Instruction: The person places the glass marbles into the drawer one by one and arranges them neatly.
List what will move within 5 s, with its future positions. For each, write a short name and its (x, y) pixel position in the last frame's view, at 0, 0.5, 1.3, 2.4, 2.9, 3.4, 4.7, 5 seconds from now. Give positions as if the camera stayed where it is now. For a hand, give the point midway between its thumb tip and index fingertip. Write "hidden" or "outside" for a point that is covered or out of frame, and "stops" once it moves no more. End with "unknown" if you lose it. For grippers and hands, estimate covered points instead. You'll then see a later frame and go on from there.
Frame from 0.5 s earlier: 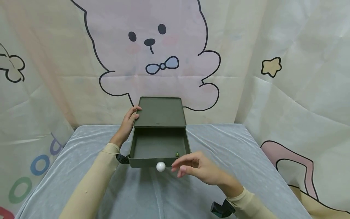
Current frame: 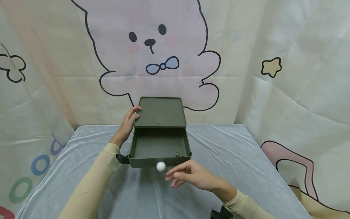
dark green drawer with white knob: (160, 153) (160, 153) (160, 153) (161, 151) (160, 148) (161, 144) (160, 136) (161, 135)
right hand: (172, 178) (166, 173) (161, 172) (161, 168) (161, 163) (161, 157) (161, 144) (162, 143)

